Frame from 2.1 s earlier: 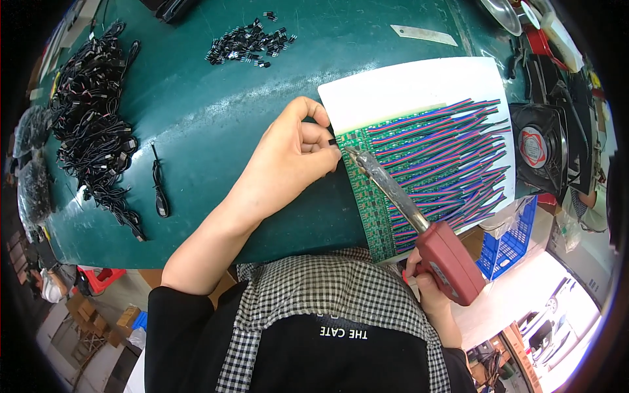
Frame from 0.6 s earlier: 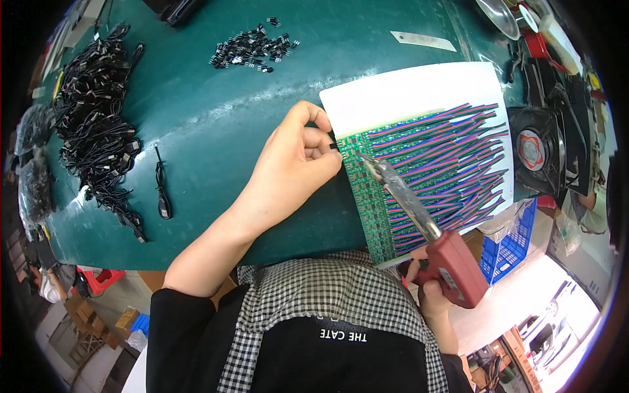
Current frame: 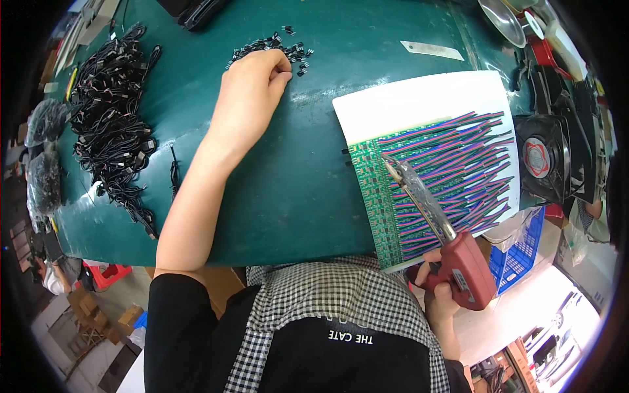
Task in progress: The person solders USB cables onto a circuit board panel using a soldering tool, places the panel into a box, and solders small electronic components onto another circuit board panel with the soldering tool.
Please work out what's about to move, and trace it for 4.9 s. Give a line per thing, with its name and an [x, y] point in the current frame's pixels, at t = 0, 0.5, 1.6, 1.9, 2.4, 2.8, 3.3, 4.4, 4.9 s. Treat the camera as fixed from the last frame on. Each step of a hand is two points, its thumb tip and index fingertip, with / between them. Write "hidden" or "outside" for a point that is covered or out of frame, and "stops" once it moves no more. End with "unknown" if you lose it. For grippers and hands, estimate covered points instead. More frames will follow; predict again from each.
red-handled soldering gun: [453, 249] [449, 247] [437, 257] [432, 256] [437, 259] [432, 258] [448, 253] [443, 259] [430, 261]
small black connector: hidden [327, 164] [353, 171] stops
left hand: [284, 76]/[280, 69] [316, 161]/[322, 156] [347, 173]/[331, 162] [347, 171]/[330, 160] [345, 171]/[330, 159] [346, 170]/[331, 160] [350, 173]/[335, 159] [348, 182]/[350, 178] [351, 182]/[339, 168]
right hand: [435, 294]/[436, 246] [437, 290]/[429, 247] [406, 293]/[426, 249] [402, 297]/[426, 252] [407, 299]/[424, 254] [407, 297]/[424, 254] [435, 301]/[432, 251] [429, 306]/[426, 256] [410, 297]/[417, 257]

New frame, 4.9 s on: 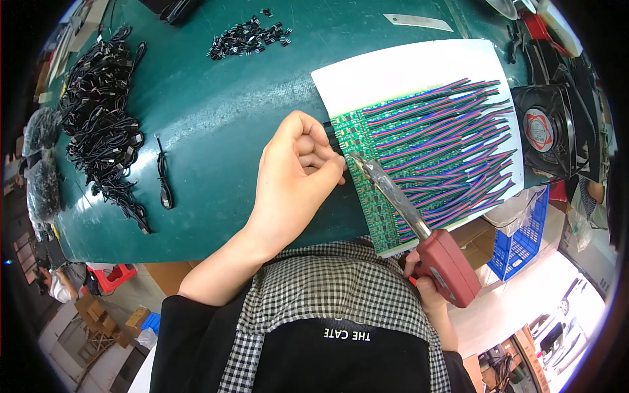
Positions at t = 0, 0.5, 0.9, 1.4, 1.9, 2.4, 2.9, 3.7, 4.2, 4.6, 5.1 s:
red-handled soldering gun: [431, 245] [429, 243] [427, 250] [427, 248] [462, 246] [461, 247] [434, 251] [421, 246] [424, 252] [447, 251] [446, 253]
left hand: [338, 160]/[324, 145] [337, 157]/[321, 143] [339, 159]/[320, 151] [337, 157]/[320, 152] [332, 157]/[322, 144] [283, 32]/[280, 24] [337, 171]/[341, 163] [341, 164]/[325, 154] [340, 164]/[324, 153] [299, 98]/[289, 85] [292, 39]/[292, 35]
right hand: [410, 284]/[417, 241] [402, 284]/[420, 234] [402, 286]/[420, 240] [400, 284]/[418, 244] [441, 289]/[433, 241] [449, 292]/[435, 240] [414, 287]/[414, 243] [389, 280]/[413, 238] [399, 287]/[415, 249] [427, 291]/[418, 248] [431, 296]/[423, 250]

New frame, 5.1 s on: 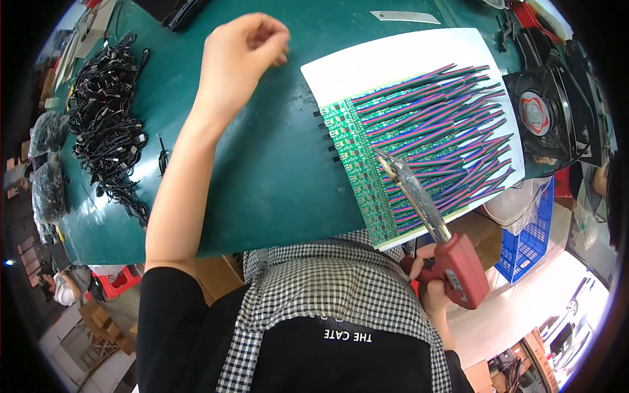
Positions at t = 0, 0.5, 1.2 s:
red-handled soldering gun: [448, 247] [435, 252] [423, 251]
small black connector: [287, 34] [343, 167] [343, 168]
left hand: [284, 39]/[284, 36] [341, 170]/[341, 163] [337, 167]/[325, 150]
right hand: [433, 291]/[424, 245] [418, 291]/[414, 250] [394, 287]/[414, 246]

